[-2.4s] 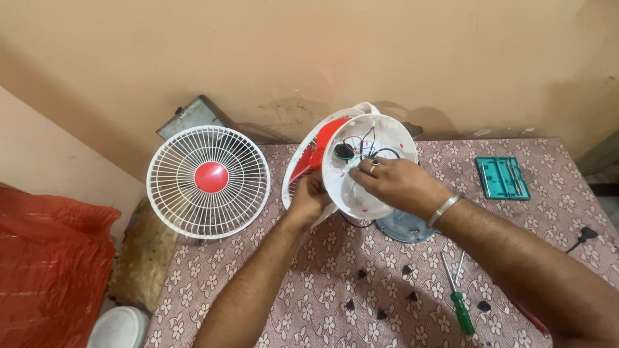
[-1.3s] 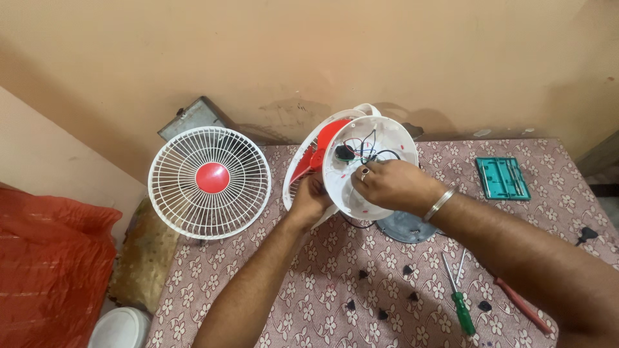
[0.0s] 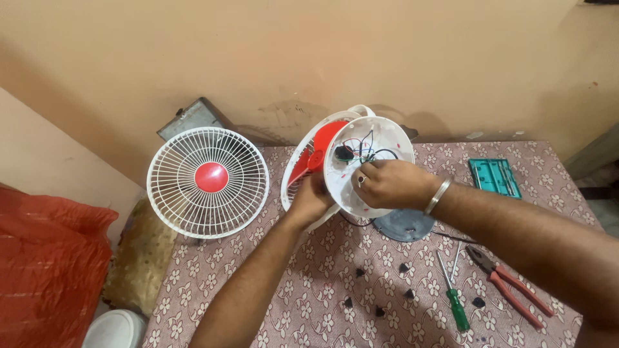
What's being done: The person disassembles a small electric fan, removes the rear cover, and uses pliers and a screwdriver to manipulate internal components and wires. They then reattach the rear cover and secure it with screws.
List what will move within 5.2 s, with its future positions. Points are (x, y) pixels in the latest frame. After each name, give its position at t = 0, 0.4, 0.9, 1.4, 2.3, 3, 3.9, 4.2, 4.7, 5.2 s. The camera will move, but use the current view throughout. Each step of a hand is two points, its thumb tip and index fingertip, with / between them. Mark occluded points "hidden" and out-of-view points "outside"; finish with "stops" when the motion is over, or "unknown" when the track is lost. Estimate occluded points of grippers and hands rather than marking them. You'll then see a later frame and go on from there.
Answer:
white table fan with red blades: (351, 166) (352, 165) (351, 168) (347, 163) (340, 184) (339, 184) (342, 180) stops
left hand: (345, 190)/(344, 177) (347, 191)/(347, 179) (343, 201)/(346, 185) (338, 193)/(336, 177) (305, 199)/(320, 199) (307, 198)/(324, 201) (324, 215)/(343, 176) (325, 213)/(341, 171) (323, 213)/(344, 173) (323, 210)/(341, 169)
right hand: (374, 187)/(362, 177) (372, 185)/(361, 172) (378, 182)/(385, 168) (399, 171)/(394, 162) (374, 190)/(372, 185) (359, 187)/(354, 180) (367, 188)/(362, 180) (365, 184)/(361, 175) (362, 186)/(361, 177) (361, 195)/(369, 185)

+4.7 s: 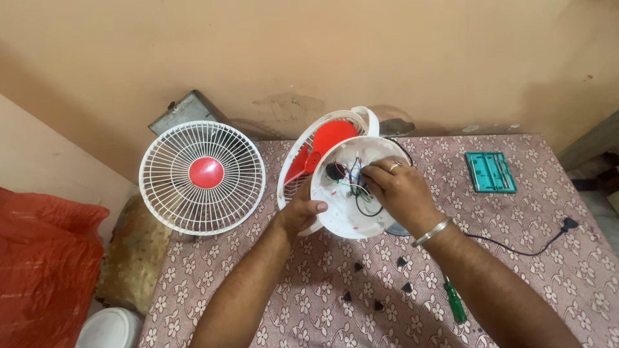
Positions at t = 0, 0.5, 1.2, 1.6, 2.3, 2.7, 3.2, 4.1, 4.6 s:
right hand: (364, 181)/(364, 172) (364, 189)/(372, 179) (372, 185)/(367, 178) stops

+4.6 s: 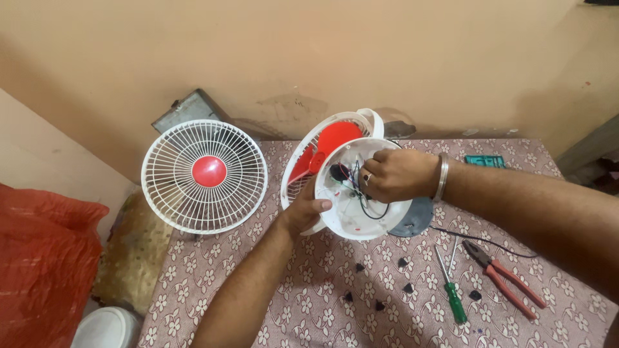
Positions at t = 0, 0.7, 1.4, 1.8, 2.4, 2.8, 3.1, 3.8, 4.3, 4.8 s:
white table fan with red blades: (345, 176) (343, 170) (359, 168) (359, 171) (346, 172) (328, 174) (324, 176) (322, 178) (321, 182) (320, 183)
red-handled pliers: (498, 274) (498, 274) (498, 274) (496, 270) (453, 257) (384, 235) (387, 235) (384, 240) (382, 245) (385, 248)
left hand: (327, 206)/(345, 168) (323, 194)/(341, 159) (324, 184)/(341, 161) (325, 189)/(339, 162) (324, 197)/(344, 176) (317, 224)/(337, 178) (316, 228)/(335, 182) (327, 240)/(343, 189) (329, 247)/(347, 197) (327, 248)/(346, 197)
right hand: (376, 184)/(374, 174) (385, 177)/(376, 164) (450, 297)/(457, 283) (499, 293)/(513, 280) (461, 273)/(444, 260) (394, 242)/(387, 238) (392, 243)/(390, 241) (380, 242)/(389, 258) (378, 255)/(387, 267) (382, 259)/(397, 269)

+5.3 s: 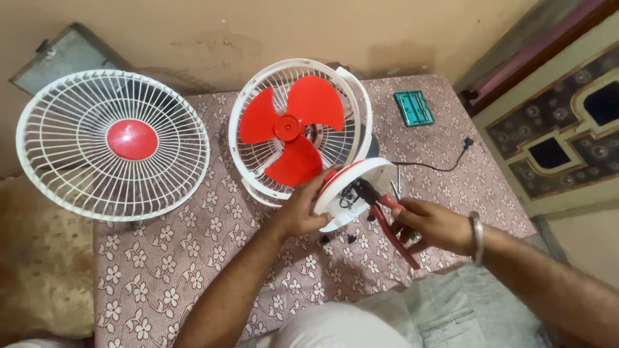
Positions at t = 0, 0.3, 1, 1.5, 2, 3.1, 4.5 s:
red-handled pliers: (384, 214) (383, 213) (381, 233) (378, 229) (373, 236) (376, 242) (378, 241)
left hand: (326, 219)/(339, 164) (326, 217)/(339, 164) (320, 228)/(337, 175) (311, 229)/(334, 180) (306, 233)/(333, 184) (308, 243)/(337, 190) (304, 235)/(330, 189)
right hand: (395, 212)/(387, 216) (396, 210)/(376, 218) (390, 225)/(378, 234) (394, 219)/(366, 222) (383, 233)/(366, 228) (384, 253)/(363, 242) (385, 234)/(362, 233)

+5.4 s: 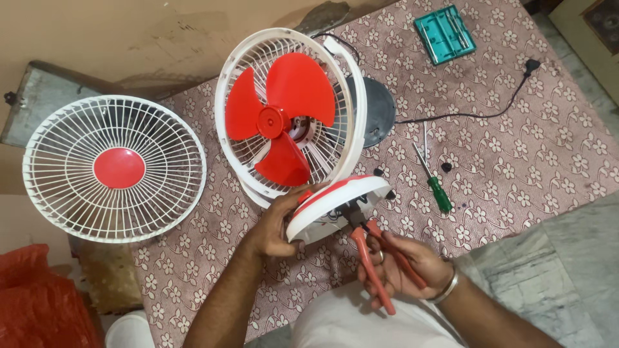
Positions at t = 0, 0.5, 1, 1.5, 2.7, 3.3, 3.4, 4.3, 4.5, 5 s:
white table fan with red blades: (301, 142) (302, 142) (308, 142) (301, 149) (279, 160) (279, 159) (281, 157) (292, 148) stops
red-handled pliers: (373, 246) (375, 256) (377, 248) (400, 275) (367, 257) (370, 251) (369, 251) (343, 257) (344, 257) (350, 255)
left hand: (293, 249)/(325, 184) (298, 251)/(324, 194) (305, 254)/(329, 194) (309, 236)/(329, 182) (329, 236)/(341, 203) (335, 233)/(340, 199) (335, 230)/(338, 197) (318, 225)/(328, 182) (322, 228)/(330, 183) (324, 233)/(329, 190)
right hand: (388, 232)/(368, 245) (385, 240)/(374, 258) (383, 237)/(364, 242) (413, 272)/(383, 263) (377, 246)/(369, 242) (379, 241)/(375, 240) (378, 238)/(375, 244) (360, 239)/(341, 246) (360, 240)/(341, 249) (362, 240)/(349, 245)

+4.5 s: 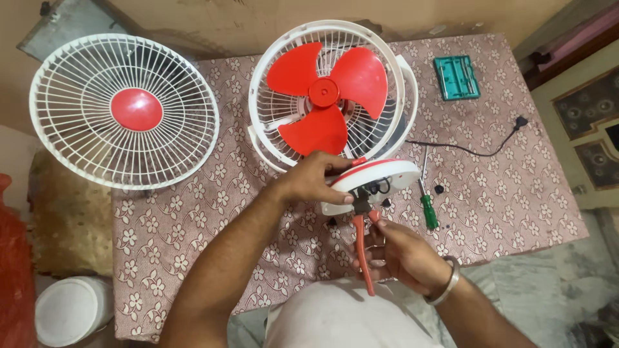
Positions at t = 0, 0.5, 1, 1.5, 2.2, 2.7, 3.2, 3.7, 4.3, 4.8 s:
white table fan with red blades: (335, 121) (334, 119) (336, 117) (333, 117) (345, 110) (344, 104) (347, 104) (350, 107) (352, 101) (350, 95)
red-handled pliers: (368, 230) (369, 232) (370, 231) (369, 231) (473, 207) (477, 194) (500, 206) stops
left hand: (347, 202)/(358, 165) (347, 208)/(354, 172) (344, 210)/(352, 182) (335, 207)/(352, 166) (307, 141)/(317, 125) (302, 112)/(316, 120) (305, 113)/(313, 116) (323, 124)/(321, 112) (309, 110)/(309, 97) (320, 93)/(324, 84)
right hand: (381, 220)/(357, 229) (379, 223)/(362, 229) (374, 223)/(361, 230) (378, 214)/(365, 233) (473, 222)/(472, 224) (471, 201)/(482, 194) (439, 174)/(444, 154) (399, 125)/(396, 117) (417, 125)/(407, 115) (395, 192)/(391, 185)

